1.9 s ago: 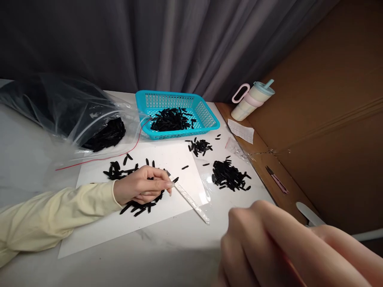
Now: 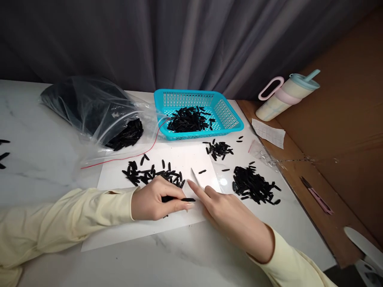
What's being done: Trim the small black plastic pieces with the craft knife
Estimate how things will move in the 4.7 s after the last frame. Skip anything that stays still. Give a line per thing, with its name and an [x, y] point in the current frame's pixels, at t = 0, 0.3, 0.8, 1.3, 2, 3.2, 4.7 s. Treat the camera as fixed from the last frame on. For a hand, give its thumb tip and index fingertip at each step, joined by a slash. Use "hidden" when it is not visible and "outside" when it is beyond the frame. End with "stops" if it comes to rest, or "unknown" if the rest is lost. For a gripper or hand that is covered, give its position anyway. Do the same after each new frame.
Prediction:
white craft knife: [200, 185] [212, 160] [235, 166] [236, 165] [308, 164] [221, 147] [229, 200]
small black plastic pieces: [186, 199] [184, 199] [183, 195] [184, 190] [185, 197] [190, 179] [188, 180]
left hand: [191, 203]/[181, 217] [188, 200]/[183, 213] [187, 198]/[178, 212] [189, 193]/[176, 210] [189, 199]/[162, 221] [190, 180]/[186, 199] [190, 190]/[183, 212]
right hand: [212, 203]/[191, 182] [222, 181]/[223, 168] [207, 173]/[211, 182] [204, 180]/[208, 184] [211, 185]/[214, 190] [211, 168]/[192, 168] [201, 187]/[197, 202]

